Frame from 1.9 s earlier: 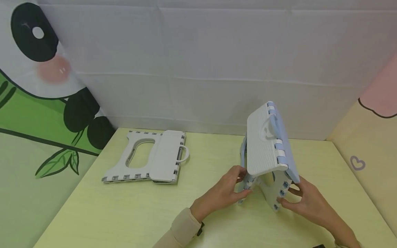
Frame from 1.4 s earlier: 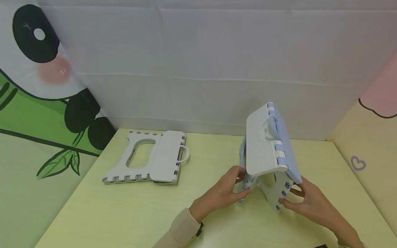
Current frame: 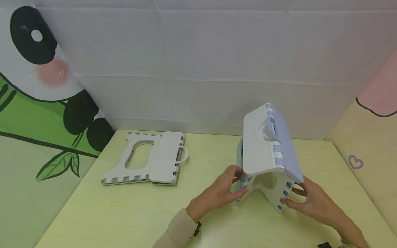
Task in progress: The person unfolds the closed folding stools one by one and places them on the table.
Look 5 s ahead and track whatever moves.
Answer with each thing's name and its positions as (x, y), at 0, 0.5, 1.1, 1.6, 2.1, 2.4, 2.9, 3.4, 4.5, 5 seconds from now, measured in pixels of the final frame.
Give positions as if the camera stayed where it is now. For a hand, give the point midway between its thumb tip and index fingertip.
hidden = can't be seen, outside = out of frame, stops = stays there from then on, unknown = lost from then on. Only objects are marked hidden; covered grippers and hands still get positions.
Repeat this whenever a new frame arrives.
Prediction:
left hand: (240, 181) (239, 181) (238, 180) (238, 180) (237, 180) (237, 180) (237, 180) (238, 180) (232, 175) (225, 163)
right hand: (275, 185) (276, 185) (278, 185) (278, 185) (279, 185) (280, 184) (280, 185) (281, 186) (292, 184) (301, 172)

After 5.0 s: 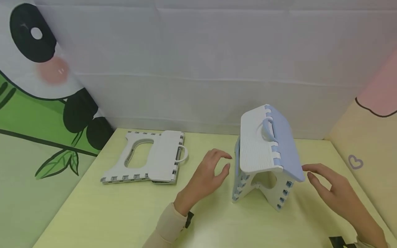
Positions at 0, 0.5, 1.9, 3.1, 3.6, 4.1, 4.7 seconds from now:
left hand: (224, 162) (228, 157) (250, 168) stops
right hand: (299, 172) (303, 162) (285, 166) (286, 173) stops

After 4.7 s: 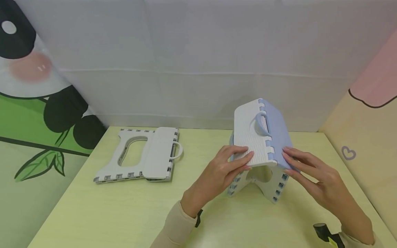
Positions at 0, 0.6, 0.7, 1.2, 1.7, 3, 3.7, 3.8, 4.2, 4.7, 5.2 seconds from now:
blue and white folding stool: (262, 148) (262, 148) (262, 148) (263, 147) (262, 147) (262, 149) (262, 148) (262, 148) (265, 147) (269, 146) (273, 145)
left hand: (244, 163) (244, 162) (244, 162) (244, 162) (244, 161) (243, 161) (244, 159) (244, 159) (247, 158) (251, 157) (257, 157)
right hand: (280, 165) (281, 165) (281, 164) (283, 163) (283, 163) (280, 164) (280, 163) (280, 163) (283, 162) (286, 161) (291, 161)

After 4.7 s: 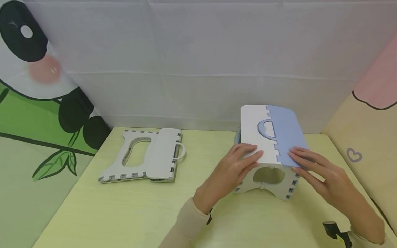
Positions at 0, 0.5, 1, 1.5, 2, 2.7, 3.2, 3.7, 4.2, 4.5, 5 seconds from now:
blue and white folding stool: (270, 149) (274, 148) (278, 149) (283, 148) (287, 147) (290, 147) (292, 145) stops
left hand: (253, 159) (259, 159) (264, 159) (271, 158) (276, 157) (280, 155) (283, 154) (284, 153) stops
right hand: (288, 164) (292, 164) (297, 164) (302, 163) (308, 163) (311, 161) (314, 160) (315, 160) (316, 159) (316, 158) (315, 155)

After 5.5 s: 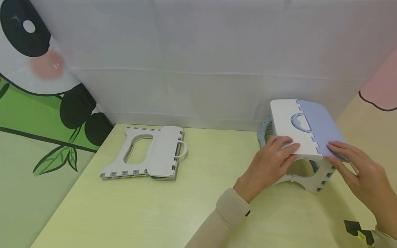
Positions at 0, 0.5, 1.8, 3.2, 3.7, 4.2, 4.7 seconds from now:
left hand: (291, 151) (285, 152) (274, 156) (254, 162) (247, 164) (241, 166) (232, 167)
right hand: (323, 153) (323, 157) (308, 163) (275, 172) (264, 173) (259, 175) (251, 175)

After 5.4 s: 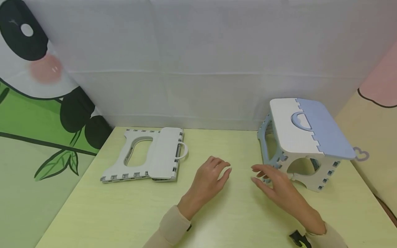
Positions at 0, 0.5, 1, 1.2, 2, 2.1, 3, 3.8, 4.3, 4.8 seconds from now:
left hand: (224, 167) (218, 168) (212, 169) (209, 168) (197, 170) (195, 170) (187, 169) (178, 168) (172, 169) (167, 168)
right hand: (247, 173) (243, 172) (236, 173) (234, 173) (227, 171) (226, 171) (219, 170) (212, 169) (206, 171) (202, 169)

